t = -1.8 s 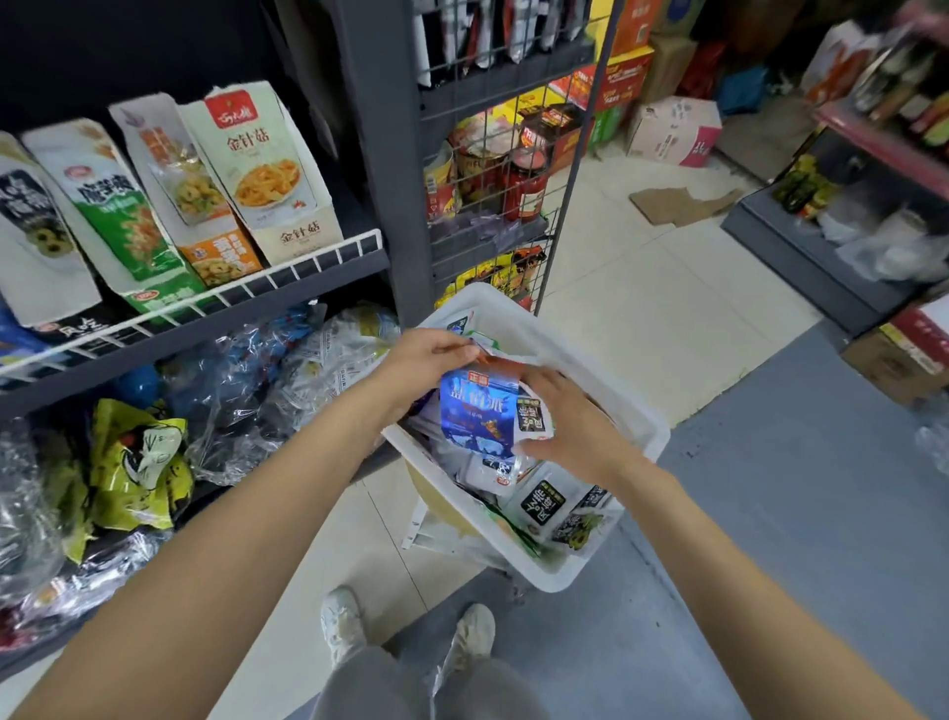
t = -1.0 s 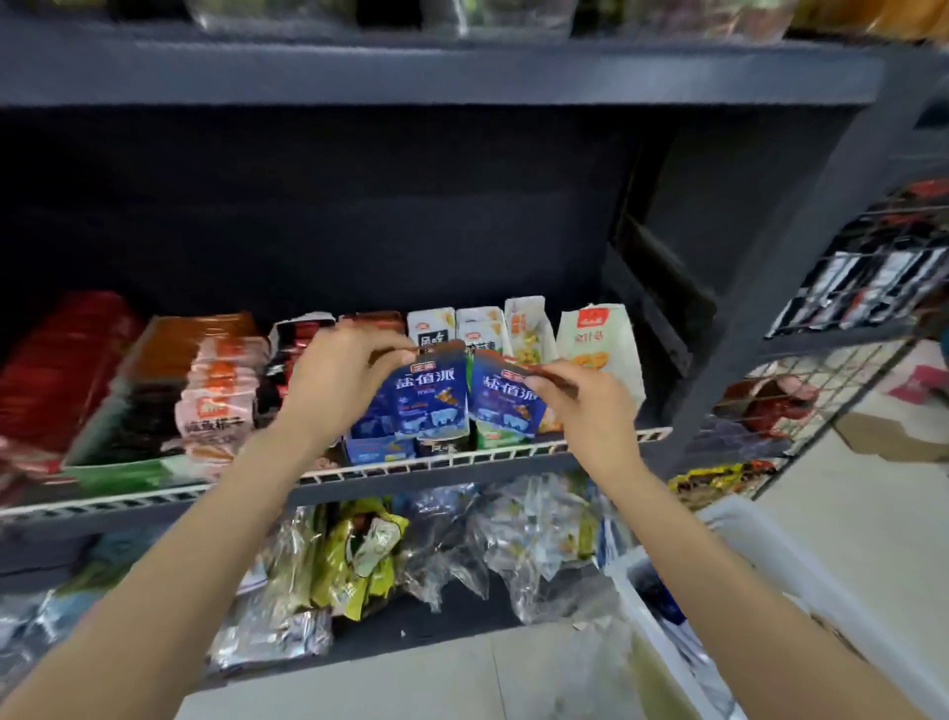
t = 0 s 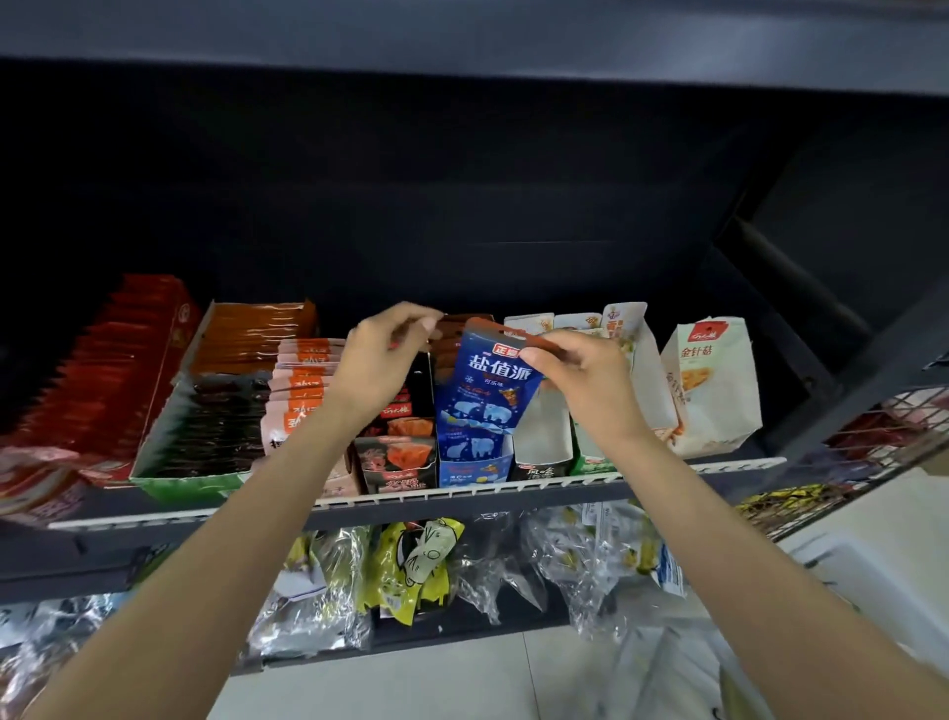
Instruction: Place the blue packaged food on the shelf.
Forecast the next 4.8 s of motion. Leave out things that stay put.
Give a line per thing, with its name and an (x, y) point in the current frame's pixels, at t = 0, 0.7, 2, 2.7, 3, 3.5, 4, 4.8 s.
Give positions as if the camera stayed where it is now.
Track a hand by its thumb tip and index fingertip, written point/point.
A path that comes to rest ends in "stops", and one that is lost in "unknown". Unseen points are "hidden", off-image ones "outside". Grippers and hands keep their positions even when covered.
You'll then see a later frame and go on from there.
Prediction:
blue snack packet: (489, 379) (475, 416) (468, 415) (468, 415) (468, 415) (468, 415) hidden hidden
blue snack packet: hidden hidden (803, 633) (717, 587) (690, 543) (504, 378) (480, 429) hidden
blue snack packet: hidden hidden hidden (777, 622) (781, 577) (613, 424) (572, 391) (473, 428)
left hand: (431, 321)/(442, 315) (464, 366)/(469, 348) (759, 613)/(753, 613) (691, 549)/(674, 547) (661, 495)/(648, 493) (479, 311)/(474, 309) (492, 385)/(498, 371) (440, 390)/(446, 379)
right hand: (524, 347)/(524, 350) (500, 381)/(497, 355) (879, 696)/(863, 657) (783, 636)/(781, 630) (816, 524)/(808, 519) (650, 369)/(645, 367) (610, 329)/(616, 334) (503, 390)/(494, 382)

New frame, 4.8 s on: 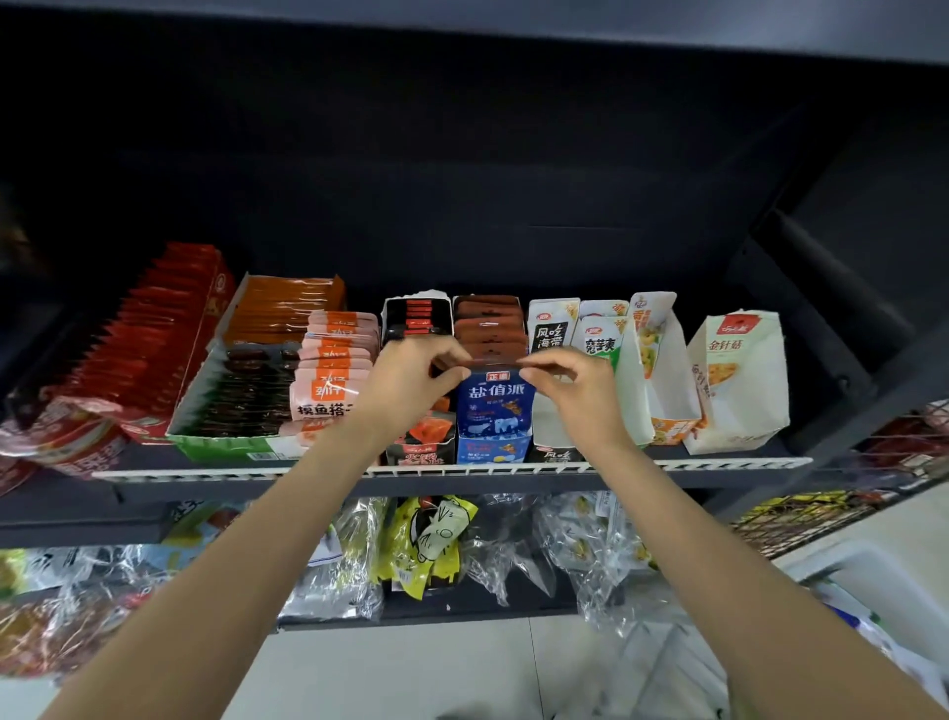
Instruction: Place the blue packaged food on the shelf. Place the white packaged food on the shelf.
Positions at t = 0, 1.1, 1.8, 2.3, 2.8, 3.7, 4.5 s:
blue snack packet: hidden (782, 629) (758, 515) (536, 381) (492, 400) (505, 418) (493, 411)
left hand: (464, 366)/(470, 356) (755, 636)/(758, 575) (776, 522)/(774, 500) (525, 361)/(519, 325) (466, 361)/(462, 346) (504, 391)/(507, 370) (849, 683)/(850, 634)
right hand: (525, 370)/(517, 361) (826, 681)/(802, 615) (844, 519)/(826, 522) (582, 366)/(580, 376) (533, 367)/(525, 355) (562, 406)/(563, 394) outside

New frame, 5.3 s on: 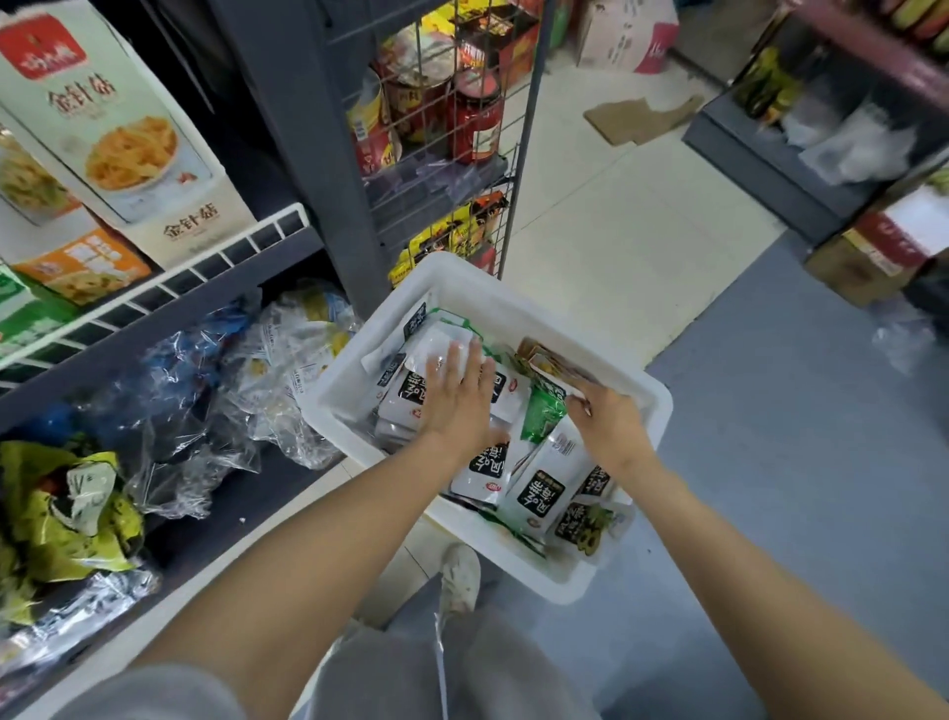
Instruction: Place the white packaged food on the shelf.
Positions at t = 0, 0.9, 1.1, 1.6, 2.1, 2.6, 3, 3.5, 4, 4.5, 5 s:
white seaweed snack packet: (427, 380) (29, 356) outside outside outside outside hidden hidden hidden hidden hidden
white seaweed snack packet: (560, 386) (297, 275) (116, 244) outside outside outside outside outside outside stops
left hand: (512, 425)/(486, 350) outside outside outside outside outside outside outside (106, 286)/(127, 278) (374, 402)/(394, 357) (375, 404)/(390, 388)
right hand: (574, 392)/(564, 395) (296, 233)/(304, 263) (56, 180)/(119, 229) outside outside outside outside outside (287, 324)/(276, 311) (437, 422)/(444, 350) (463, 413)/(469, 400)

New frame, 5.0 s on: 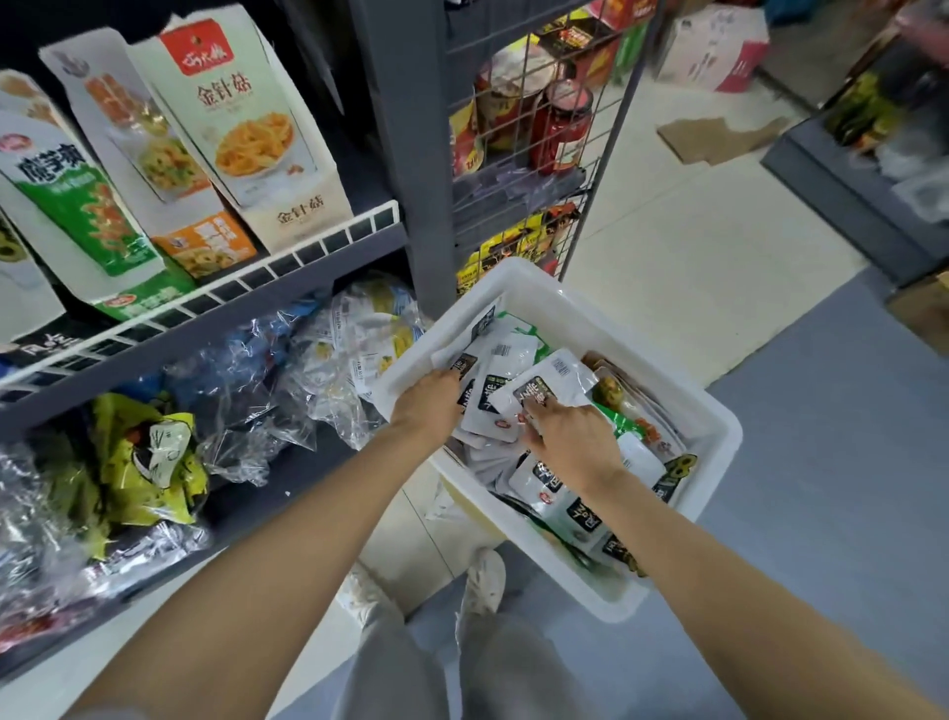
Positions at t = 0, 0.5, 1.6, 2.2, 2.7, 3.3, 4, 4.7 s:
white seaweed snack packet: (463, 371) (453, 341) outside outside hidden hidden hidden hidden
white seaweed snack packet: (541, 389) (557, 366) outside outside outside outside outside outside
left hand: (439, 399)/(454, 384) (414, 331)/(413, 324) outside outside outside outside (437, 391)/(448, 377) (458, 396)/(476, 385)
right hand: (525, 418)/(531, 405) (602, 324)/(584, 327) outside outside outside outside (469, 440)/(491, 369) (559, 371)/(550, 366)

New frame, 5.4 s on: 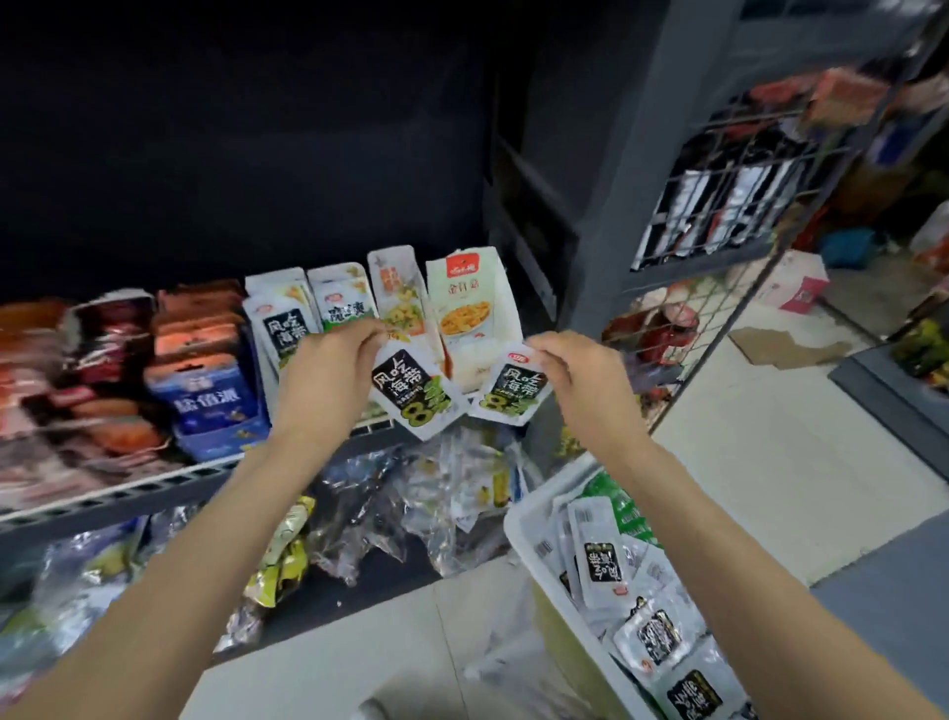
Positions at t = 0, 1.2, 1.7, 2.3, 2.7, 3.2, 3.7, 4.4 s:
white seaweed snack packet: (411, 386) (278, 335) hidden hidden hidden hidden hidden hidden
white seaweed snack packet: (515, 384) (332, 310) (312, 337) (301, 345) (294, 350) stops
left hand: (374, 331)/(383, 330) (256, 292)/(263, 256) (253, 290)/(273, 283) (278, 304)/(295, 290) (505, 457)/(517, 447) (616, 599)/(612, 535) (599, 529)/(605, 528) (576, 489)/(577, 487)
right hand: (537, 347)/(522, 345) (309, 251)/(298, 250) (276, 288)/(268, 290) (337, 323)/(323, 311) (557, 503)/(550, 475) (645, 612)/(662, 557) (619, 655)/(672, 575) (672, 617)/(669, 611)

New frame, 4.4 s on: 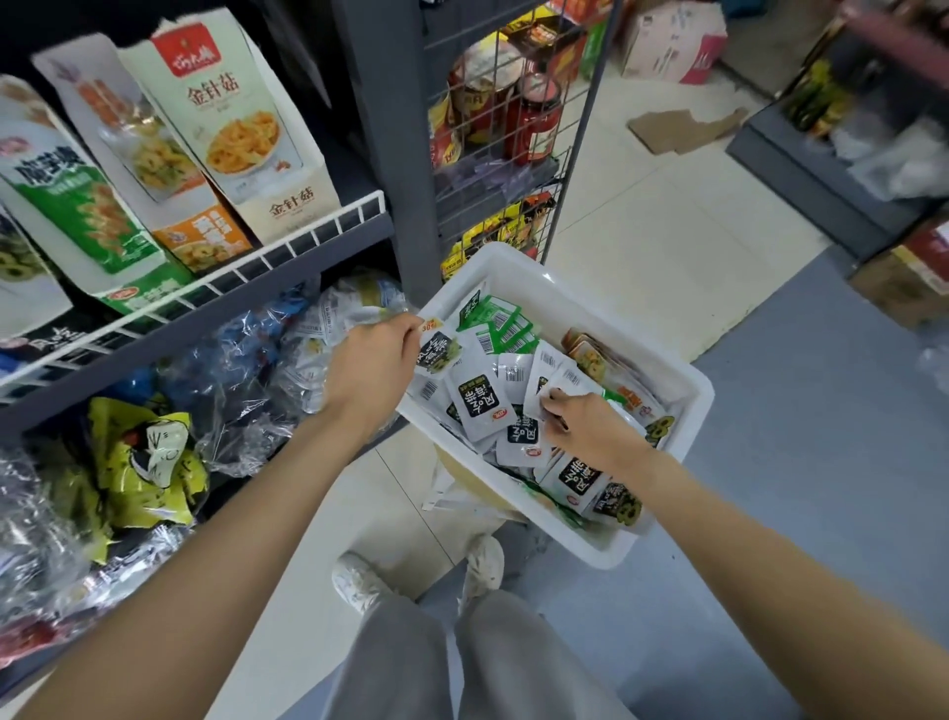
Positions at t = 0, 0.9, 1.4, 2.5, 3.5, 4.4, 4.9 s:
white seaweed snack packet: (436, 350) outside outside hidden hidden hidden hidden
white seaweed snack packet: (568, 393) outside outside outside hidden hidden outside
white seaweed snack packet: hidden hidden hidden hidden (469, 369) (420, 347) (84, 212)
white seaweed snack packet: hidden hidden hidden hidden (539, 393) (538, 352) (265, 242)
left hand: (413, 321)/(421, 319) outside outside outside (502, 411)/(476, 384) (452, 344)/(451, 349) outside
right hand: (547, 417)/(548, 412) (78, 105)/(77, 115) outside outside (538, 424)/(560, 366) (577, 324)/(557, 337) (257, 173)/(271, 183)

